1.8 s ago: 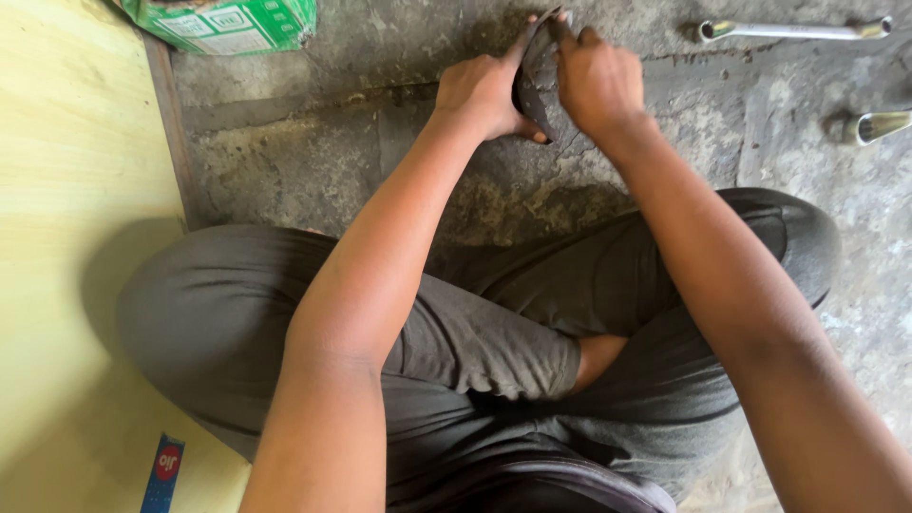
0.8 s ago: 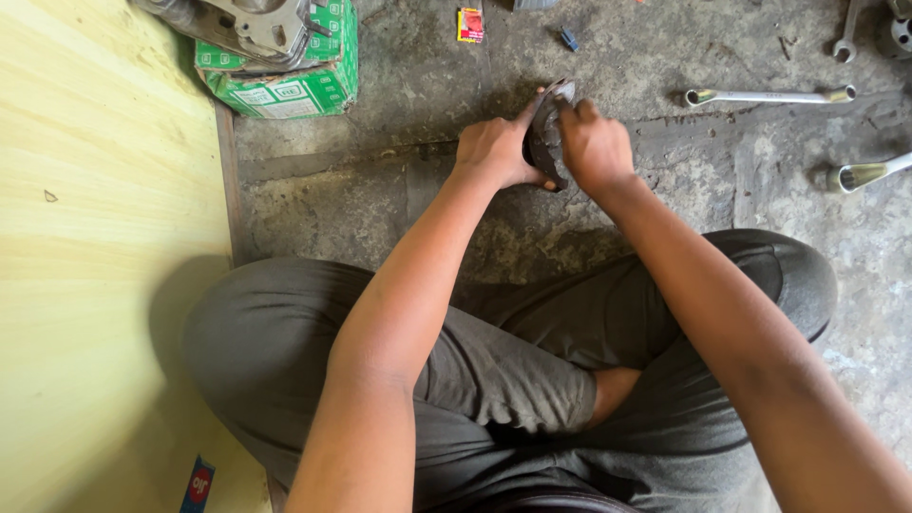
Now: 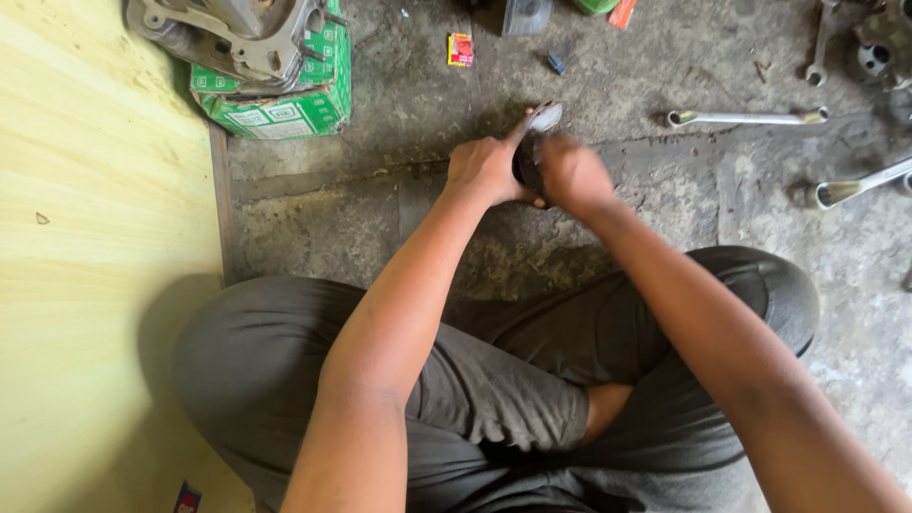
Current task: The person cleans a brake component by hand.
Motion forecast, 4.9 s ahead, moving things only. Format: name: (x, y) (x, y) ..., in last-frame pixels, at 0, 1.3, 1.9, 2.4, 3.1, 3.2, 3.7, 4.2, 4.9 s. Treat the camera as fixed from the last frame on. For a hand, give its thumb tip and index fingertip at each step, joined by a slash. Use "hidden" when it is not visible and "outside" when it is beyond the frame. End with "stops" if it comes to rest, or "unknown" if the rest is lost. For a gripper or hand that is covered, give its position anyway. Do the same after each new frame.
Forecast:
small dark piece of sandpaper: hidden (536, 148) (553, 117) (553, 137) (548, 117) (546, 121) (538, 145) (550, 112) (549, 107)
right hand: (555, 158)/(553, 150) (548, 151)/(548, 134) (560, 122)/(574, 104) (544, 133)/(549, 138) (549, 107)/(558, 111) (552, 112)/(562, 111) (536, 141)/(547, 136) (551, 114)/(566, 117) (554, 106)/(567, 107)

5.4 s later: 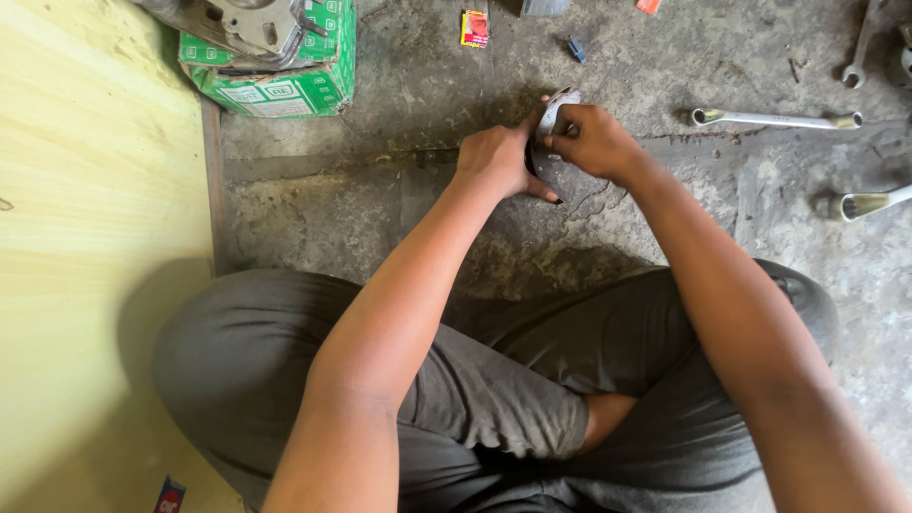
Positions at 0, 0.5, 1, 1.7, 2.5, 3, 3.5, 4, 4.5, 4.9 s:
curved metal brake shoe: (542, 147) (547, 142) (543, 143) (545, 144) (541, 151) (543, 148) (541, 144) (557, 111) (529, 119) (543, 136)
small dark piece of sandpaper: (554, 138) (565, 103) (557, 133) (570, 99) (536, 82) (530, 84) (531, 95) (534, 96) (479, 82) (494, 89)
left hand: (555, 207)/(540, 101) (556, 206)/(539, 96) (556, 205)/(543, 96) (559, 205)/(539, 99) (554, 82)/(554, 90) (534, 85)/(536, 90) (534, 92)/(529, 91) (534, 94)/(532, 94) (483, 71)/(480, 81) (502, 85)/(497, 96)
right hand: (550, 137)/(561, 128) (567, 105)/(582, 103) (554, 133)/(563, 124) (574, 91)/(589, 92) (601, 80)/(580, 96) (574, 124)/(553, 96) (571, 119)/(560, 91) (551, 143)/(587, 141) (531, 115)/(552, 117) (555, 125)/(561, 137)

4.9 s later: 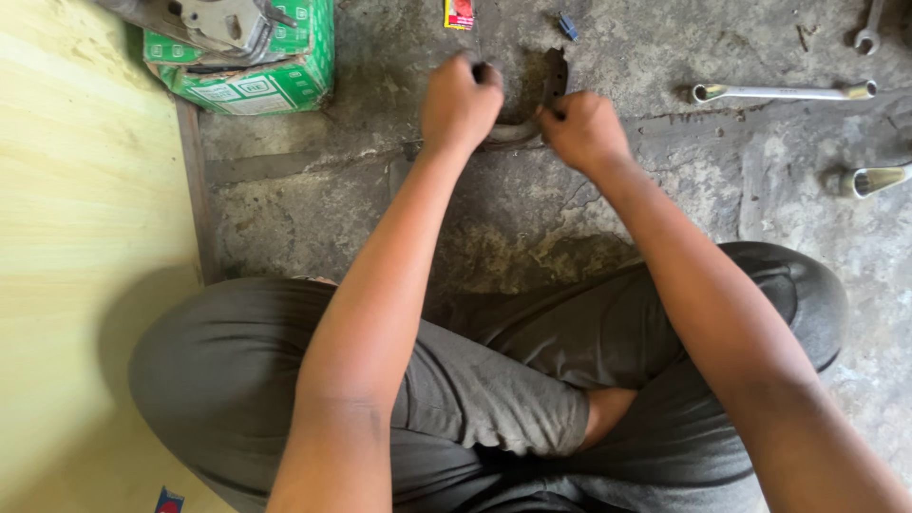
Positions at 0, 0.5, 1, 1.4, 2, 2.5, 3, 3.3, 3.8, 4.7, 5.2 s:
curved metal brake shoe: (537, 121) (546, 118) (551, 123) (543, 134) (545, 134) (552, 137) (553, 138) (547, 135) (553, 134) (550, 140) (545, 142)
small dark piece of sandpaper: (484, 73) (510, 99) (515, 116) hidden hidden hidden hidden hidden hidden hidden hidden
left hand: (492, 69)/(488, 80) (513, 125)/(504, 115) (530, 142)/(502, 134) (516, 142)/(482, 148) (505, 145)/(494, 144) (517, 157)/(517, 152) (521, 153)/(520, 149) (510, 161)/(503, 159) (518, 152)/(519, 157) (504, 151)/(501, 156) (493, 166)/(488, 160)
right hand: (549, 109)/(556, 122) (568, 84)/(587, 83) (569, 94)/(581, 93) (567, 97)/(581, 95) (566, 103)/(581, 99) (562, 103)/(582, 100) (559, 107)/(578, 103) (556, 106)/(569, 109) (556, 100)/(569, 105) (557, 92)/(572, 104) (560, 94)/(576, 104)

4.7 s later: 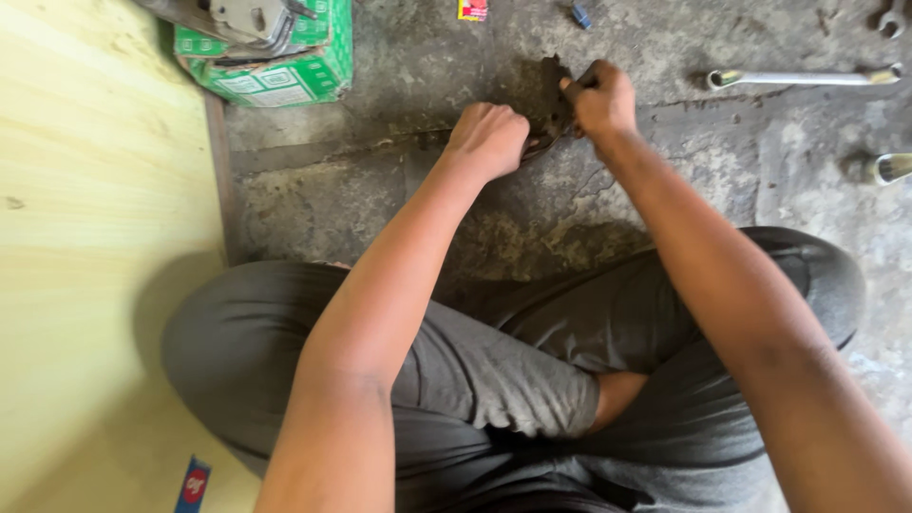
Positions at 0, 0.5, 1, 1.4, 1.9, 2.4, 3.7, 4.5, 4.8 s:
curved metal brake shoe: (550, 128) (545, 130) (536, 135) (534, 138) (536, 135) (543, 136) (548, 130) stops
left hand: (506, 141)/(503, 146) (494, 155)/(490, 150) (484, 152)/(485, 144) (493, 150)/(496, 143) (492, 154)/(489, 152) (511, 155)/(490, 144) (517, 152)/(502, 142) (535, 139)/(518, 145) (533, 148)/(501, 145)
right hand: (558, 81)/(572, 92) (560, 82)/(576, 92) (545, 95)/(558, 102) (542, 92)/(557, 101) (553, 92)/(568, 99) (552, 91)/(569, 97) (556, 86)/(573, 91) stops

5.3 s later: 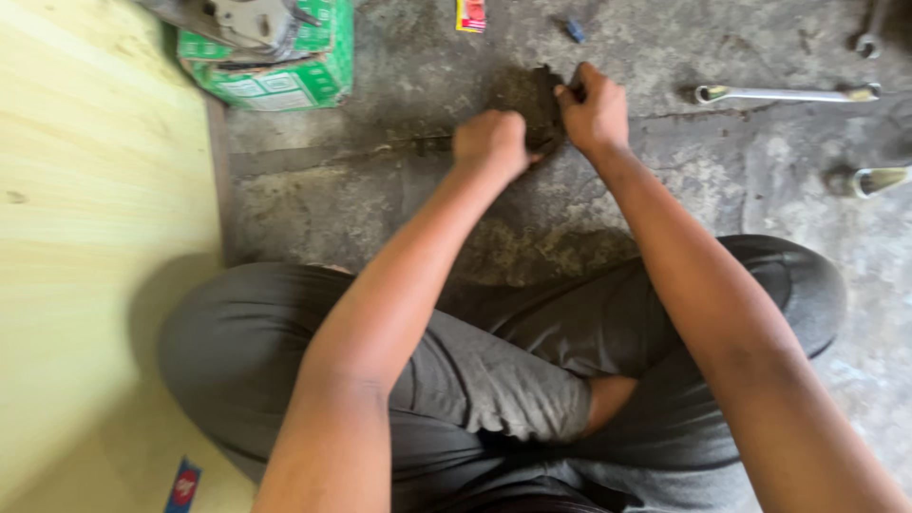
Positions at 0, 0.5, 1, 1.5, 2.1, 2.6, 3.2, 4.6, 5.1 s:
curved metal brake shoe: (553, 134) (548, 143) (545, 139) (554, 135) (555, 132) (550, 134) (543, 139) (567, 113) (550, 126)
left hand: (540, 157)/(511, 146) (549, 175)/(510, 162) (517, 163)/(487, 136) (533, 160)/(497, 141) (543, 153)/(510, 139) (533, 160)/(515, 134) (529, 98)/(523, 75) (515, 103)/(501, 98) (513, 124)/(494, 114)
right hand: (560, 87)/(578, 90) (543, 104)/(559, 102) (559, 92)/(574, 98) (560, 96)/(575, 104) (565, 81)/(575, 100) (562, 87)/(579, 100) (571, 79)/(574, 79) unknown

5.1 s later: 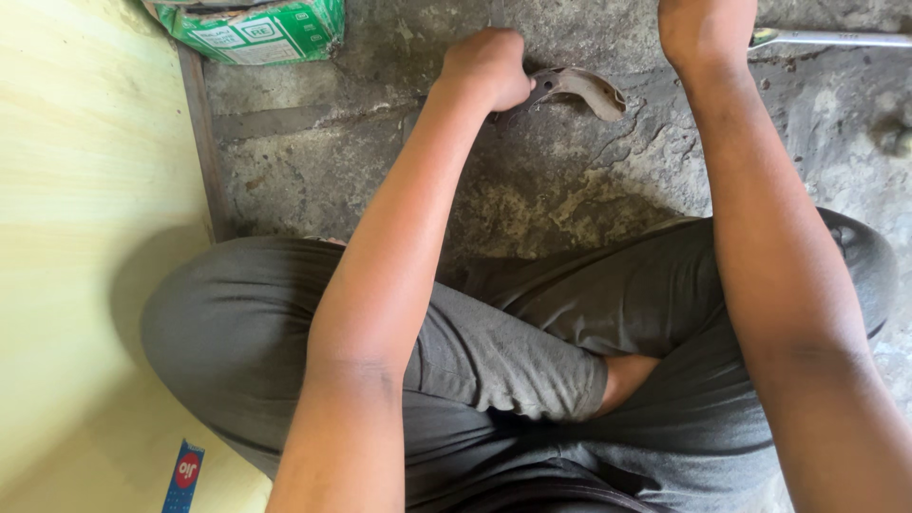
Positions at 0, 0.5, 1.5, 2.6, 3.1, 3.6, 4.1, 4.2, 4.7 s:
curved metal brake shoe: (569, 83) (568, 82) outside outside (566, 52) (551, 55) (560, 54) (551, 49) (556, 58)
small dark piece of sandpaper: hidden (646, 12) hidden outside (668, 1) (644, 27) (630, 33) (634, 26) (563, 77)
left hand: (527, 80)/(505, 69) (522, 92)/(517, 89) outside outside (576, 23)/(563, 19) (553, 53)/(541, 64) (536, 57)/(532, 53) (528, 58)/(524, 45) (521, 75)/(541, 1)

